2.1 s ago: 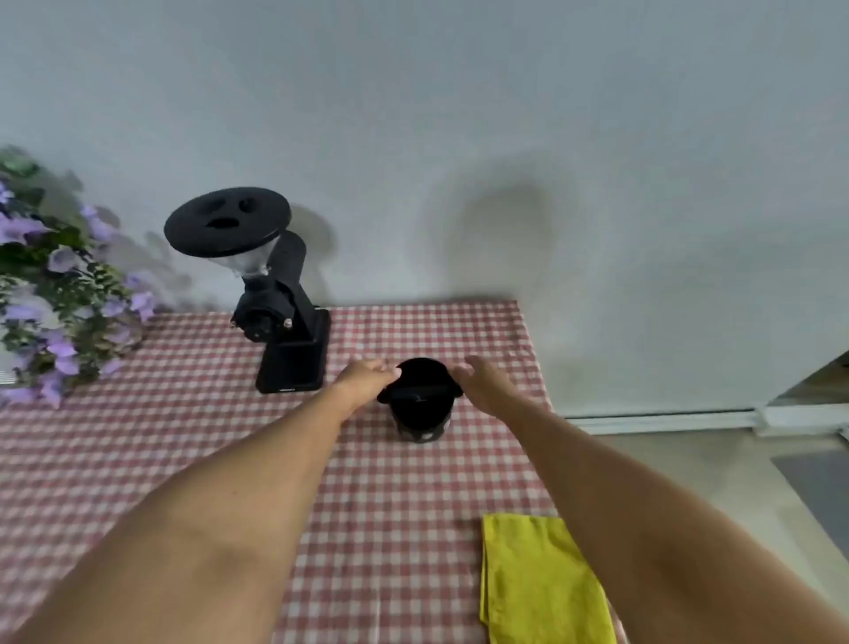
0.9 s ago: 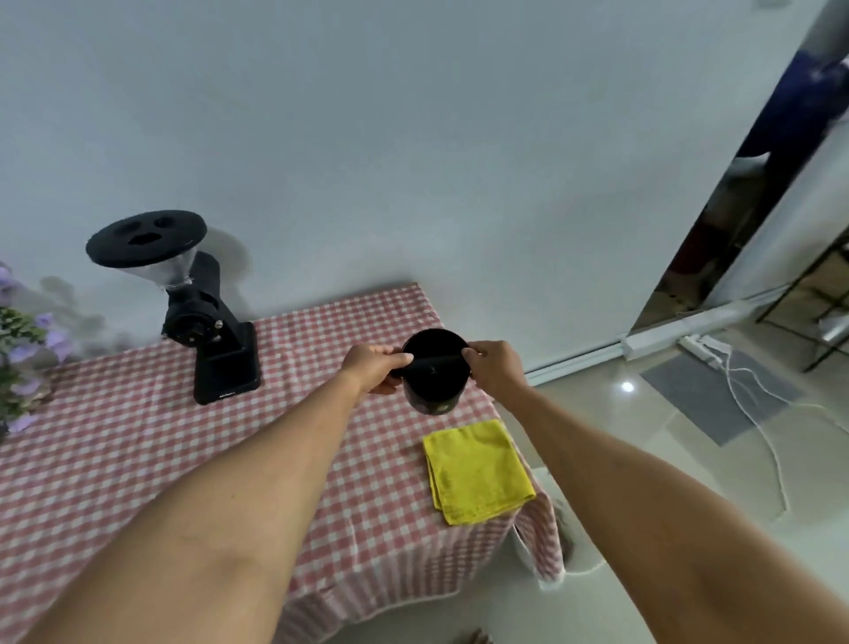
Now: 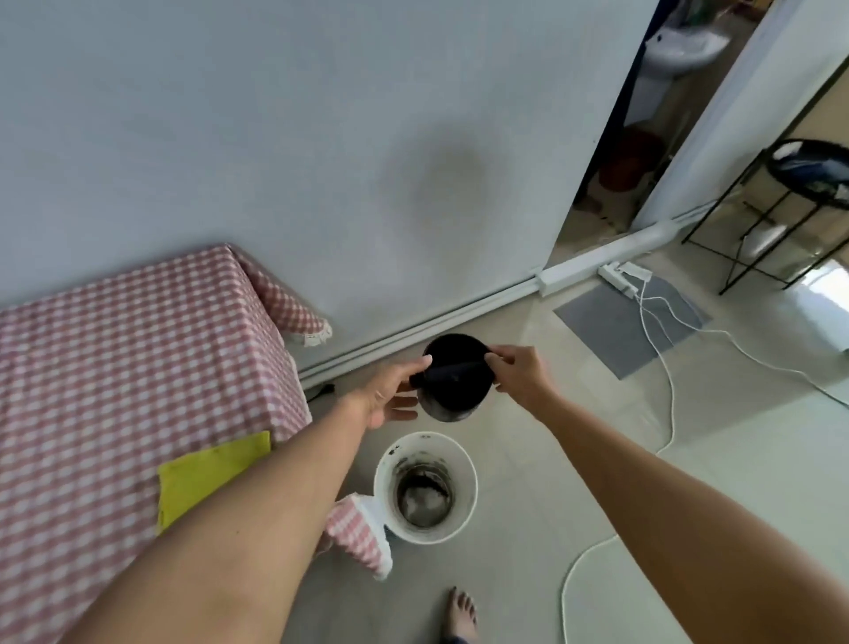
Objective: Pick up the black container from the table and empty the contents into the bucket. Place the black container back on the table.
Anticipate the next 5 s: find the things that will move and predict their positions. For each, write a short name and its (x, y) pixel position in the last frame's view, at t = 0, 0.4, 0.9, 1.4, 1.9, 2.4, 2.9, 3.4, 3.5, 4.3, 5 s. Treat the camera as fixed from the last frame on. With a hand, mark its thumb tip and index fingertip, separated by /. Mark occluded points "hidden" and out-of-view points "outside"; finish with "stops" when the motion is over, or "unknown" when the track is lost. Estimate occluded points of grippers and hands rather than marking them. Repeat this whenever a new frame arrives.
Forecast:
black cylindrical container: (454, 377) (462, 393) (443, 445) (433, 475) (425, 463) (423, 465) (422, 462) (430, 468) (434, 464) (424, 378) (128, 429)
left hand: (434, 363)/(432, 377) (454, 376)/(450, 371) (434, 439)/(430, 427) (430, 468)/(416, 456) (440, 476)/(421, 450) (434, 493)/(430, 460) (433, 490)/(427, 456) (421, 466)/(419, 465) (423, 459)/(421, 461) (400, 369)/(400, 374) (85, 441)/(88, 428)
right hand: (491, 358)/(480, 354) (489, 374)/(481, 367) (460, 426)/(454, 421) (467, 465)/(470, 451) (471, 468)/(466, 450) (473, 470)/(470, 451) (476, 472)/(471, 452) (460, 451)/(465, 443) (456, 441)/(459, 434) (449, 356)/(447, 348) (155, 400)/(156, 385)

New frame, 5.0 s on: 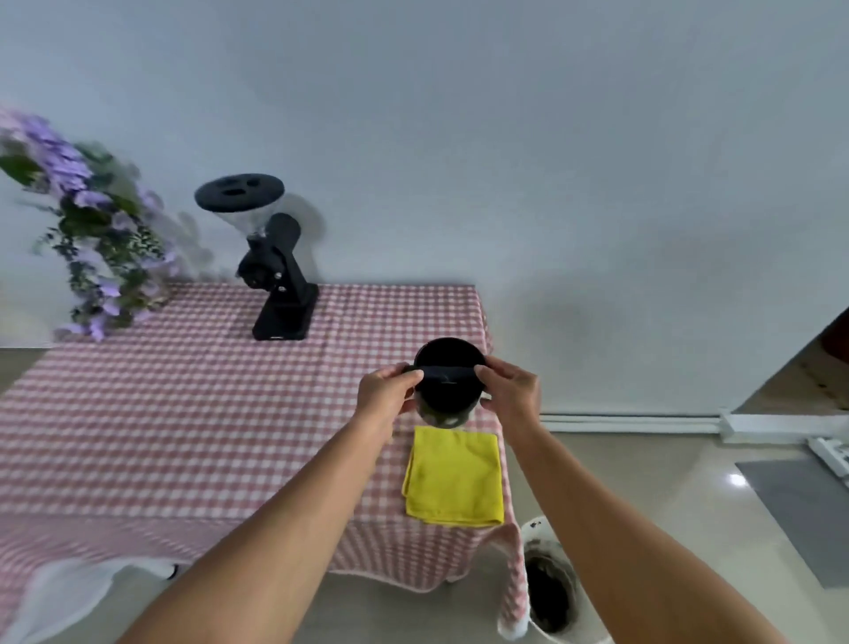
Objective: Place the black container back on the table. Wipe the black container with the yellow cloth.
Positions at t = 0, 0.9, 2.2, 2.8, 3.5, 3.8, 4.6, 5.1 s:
black cylindrical container: (447, 381) (336, 390) (374, 385) (368, 387) (367, 389) (349, 391) stops
yellow cloth: (455, 475) (455, 475) (455, 475) (440, 479) (405, 390) (375, 378) (375, 381) (376, 368)
left hand: (419, 378)/(415, 371) (324, 383)/(323, 357) (358, 369)/(366, 351) (362, 359)/(361, 357) (368, 367)/(368, 359) (352, 375)/(360, 364) (338, 384)/(350, 366) (336, 385)/(348, 366)
right hand: (473, 369)/(476, 360) (350, 361)/(355, 356) (447, 445)/(477, 425) (470, 455)/(474, 451) (407, 365)/(398, 383) (348, 388)/(366, 369) (361, 372)/(366, 356) (373, 375)/(377, 369)

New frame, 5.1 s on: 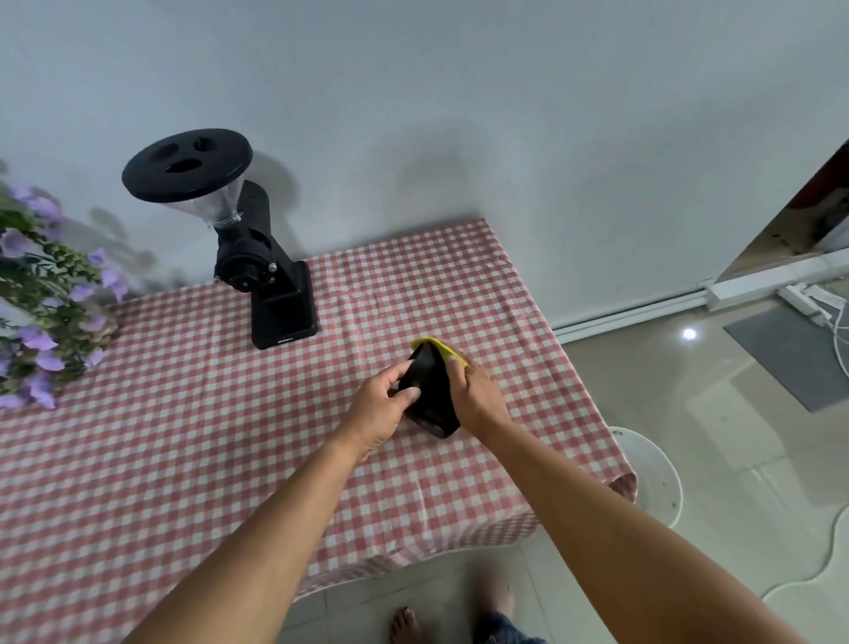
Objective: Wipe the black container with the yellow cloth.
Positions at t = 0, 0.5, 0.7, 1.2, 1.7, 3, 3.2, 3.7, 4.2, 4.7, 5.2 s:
black cylindrical container: (431, 393) (432, 395) (435, 408) (435, 373) (426, 392) (443, 383) (444, 382) (438, 379) (434, 385) (444, 380) (440, 372)
yellow cloth: (443, 351) (451, 357) (464, 378) (483, 369) (455, 365) (454, 367) (460, 371) (455, 355) (464, 355) stops
left hand: (416, 387)/(417, 359) (411, 395)/(421, 371) (421, 382)/(423, 376) (411, 379)/(412, 365) (405, 363)/(398, 358) (430, 367)/(440, 353) (427, 372)/(438, 357) (420, 367)/(425, 352) (426, 360)/(429, 359) (438, 352)/(429, 348) (437, 347)/(412, 309)
right hand: (452, 362)/(445, 351) (459, 360)/(447, 375) (477, 365)/(457, 382) (496, 338)/(477, 353) (443, 369)/(425, 349) (450, 345)/(441, 343) (447, 336)/(442, 342) (454, 345)/(447, 336) (449, 363)/(445, 343) (472, 351)/(469, 338) (465, 354)/(462, 334)

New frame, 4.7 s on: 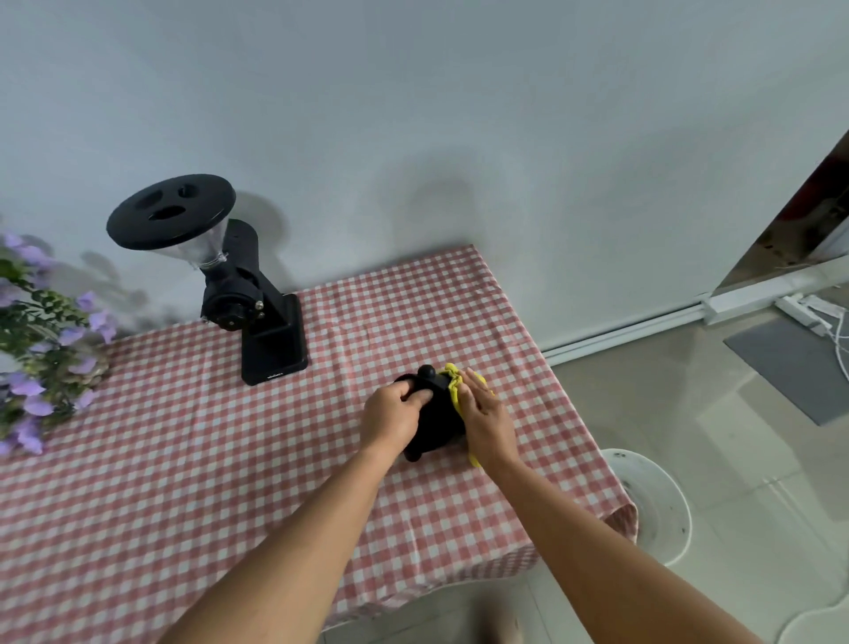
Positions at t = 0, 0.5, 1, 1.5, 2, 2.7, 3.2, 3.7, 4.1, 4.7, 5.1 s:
black cylindrical container: (432, 413) (428, 405) (430, 410) (408, 412) (405, 423) (407, 423) (400, 422) (407, 413) (406, 418) (392, 424) (396, 421)
yellow cloth: (459, 392) (458, 387) (466, 388) (447, 386) (439, 384) (435, 379) (433, 383) (437, 372) (437, 378) (426, 389) (428, 385)
left hand: (426, 385)/(417, 381) (423, 381)/(398, 342) (427, 384)/(413, 363) (401, 385)/(381, 368) (402, 390)/(374, 380) (386, 389)/(392, 378) (381, 387)/(382, 380) (381, 388)/(383, 375) (383, 386)/(391, 370) (366, 390)/(374, 376) (366, 393)/(374, 381)
right hand: (459, 383)/(457, 369) (452, 387)/(450, 366) (458, 387)/(454, 369) (426, 393)/(423, 368) (427, 396)/(421, 373) (430, 389)/(425, 368) (410, 402)/(401, 379) (430, 386)/(433, 360) (418, 391)/(439, 368) (405, 408)/(407, 376) (415, 398)/(415, 369)

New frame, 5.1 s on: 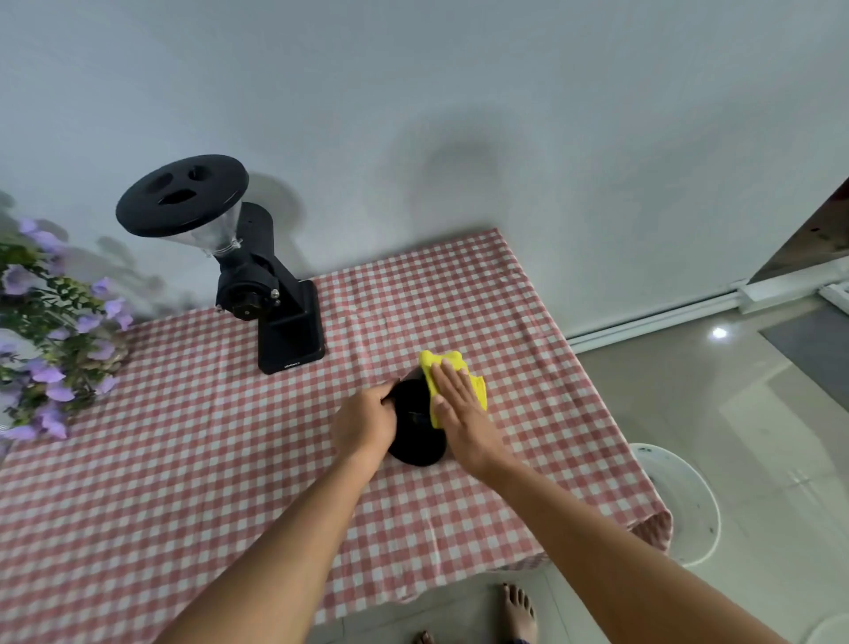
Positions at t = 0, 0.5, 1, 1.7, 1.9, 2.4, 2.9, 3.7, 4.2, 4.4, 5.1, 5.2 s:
black cylindrical container: (417, 417) (420, 413) (423, 418) (416, 405) (422, 399) (423, 391) (424, 395) (433, 409) (432, 406) (432, 407) (440, 400) (438, 400)
yellow cloth: (451, 381) (464, 403) (473, 403) (458, 385) (457, 415) (457, 392) (451, 437) (455, 383) (481, 395) (481, 414) (485, 421) (479, 431)
left hand: (385, 387)/(394, 375) (381, 394)/(395, 377) (375, 399)/(387, 399) (380, 405)/(393, 413) (382, 413)/(389, 413) (383, 392)/(392, 402) (390, 412)/(395, 420) (414, 401)/(409, 381) (409, 400)/(402, 391) (405, 406)/(401, 395) (421, 401)/(404, 392) (419, 405)/(401, 395)
right hand: (438, 395)/(436, 364) (454, 379)/(453, 358) (475, 365)/(464, 352) (449, 404)/(442, 376) (459, 401)/(464, 373) (456, 388)/(453, 350) (461, 397)/(456, 418) (450, 372)/(439, 370) (469, 373)/(466, 379) (466, 387)/(461, 397) (476, 383)/(478, 393) (476, 396)/(481, 410)

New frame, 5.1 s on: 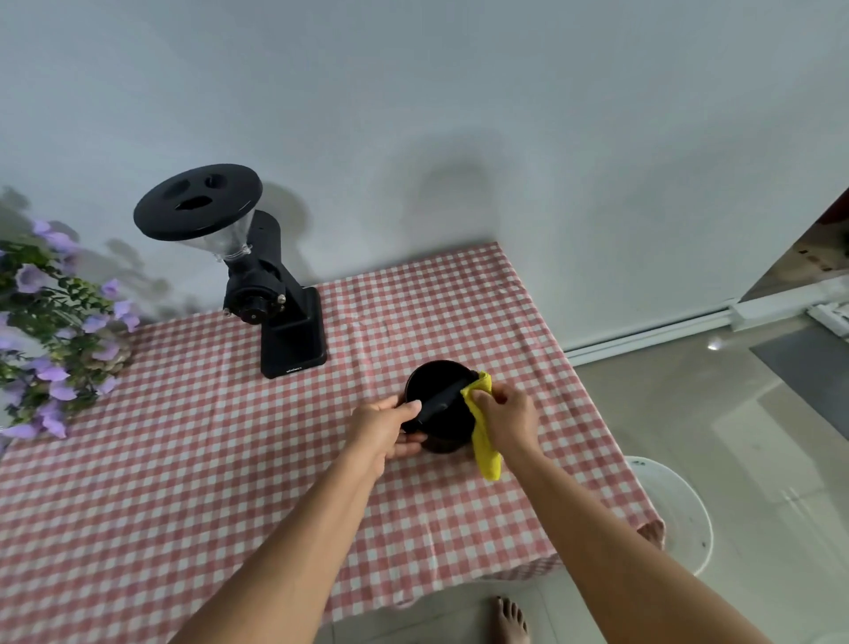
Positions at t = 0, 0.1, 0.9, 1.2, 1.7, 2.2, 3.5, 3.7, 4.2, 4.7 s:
yellow cloth: (484, 428) (478, 438) (481, 455) (454, 367) (453, 376) (460, 381) (518, 397) (487, 398) (485, 473) (483, 467)
left hand: (422, 406)/(406, 398) (420, 411)/(402, 401) (419, 414)/(400, 406) (411, 412)/(409, 398) (410, 408)/(404, 394) (409, 409)/(403, 394) (413, 405)/(415, 384) (418, 400)/(423, 378) (409, 416)/(409, 393) (399, 397)/(415, 377)
right hand: (477, 390)/(478, 400) (476, 403)/(481, 417) (474, 428)/(483, 442) (463, 391)/(447, 365) (444, 411)/(429, 379) (460, 406)/(441, 375) (514, 349)/(514, 357) (488, 391)/(490, 402) (484, 426)/(487, 434) (477, 424)/(484, 434)

